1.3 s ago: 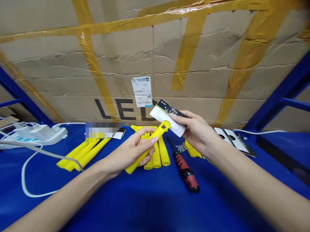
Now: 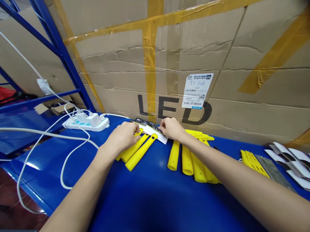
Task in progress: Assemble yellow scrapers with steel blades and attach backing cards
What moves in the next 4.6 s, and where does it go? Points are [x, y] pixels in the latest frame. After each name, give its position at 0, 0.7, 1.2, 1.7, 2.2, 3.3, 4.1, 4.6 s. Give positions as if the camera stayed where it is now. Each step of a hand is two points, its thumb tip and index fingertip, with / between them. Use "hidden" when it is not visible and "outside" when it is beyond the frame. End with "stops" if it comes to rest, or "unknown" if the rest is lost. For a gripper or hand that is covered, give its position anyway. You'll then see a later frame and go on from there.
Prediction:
black and white backing card: [154, 131] [160, 130] [156, 127] stops
yellow scraper: [174, 153] [174, 153] [170, 151] [165, 150] [169, 152] [215, 149] [218, 149] [214, 150]
left hand: [141, 136]/[140, 134] [165, 141]/[163, 143] [231, 157]/[224, 161] [182, 142]/[179, 139] [186, 142]/[187, 136] [269, 160]/[259, 143] [282, 166]/[265, 152] [270, 168]/[257, 154]
right hand: [158, 127]/[161, 128] [178, 132]/[174, 132] [275, 151]/[261, 144] [239, 156]/[230, 152] [233, 155]/[227, 153] unknown

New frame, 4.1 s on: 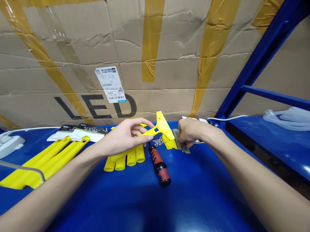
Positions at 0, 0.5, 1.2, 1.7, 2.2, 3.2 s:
yellow scraper: [145, 135] [143, 137] [136, 134] [136, 136] [136, 138] [134, 136]
steel blade: hidden [177, 132] [164, 125] [162, 126] [158, 133] [155, 133]
left hand: [156, 137]/[155, 129] [151, 141]/[153, 132] [143, 137]/[147, 128] [142, 139]/[146, 130] [139, 142]/[148, 132] [140, 140]/[145, 127]
right hand: [185, 146]/[183, 143] [182, 135]/[172, 119] [166, 127]/[163, 121] [160, 128]/[163, 126] [154, 135]/[159, 124] [158, 124]/[161, 120]

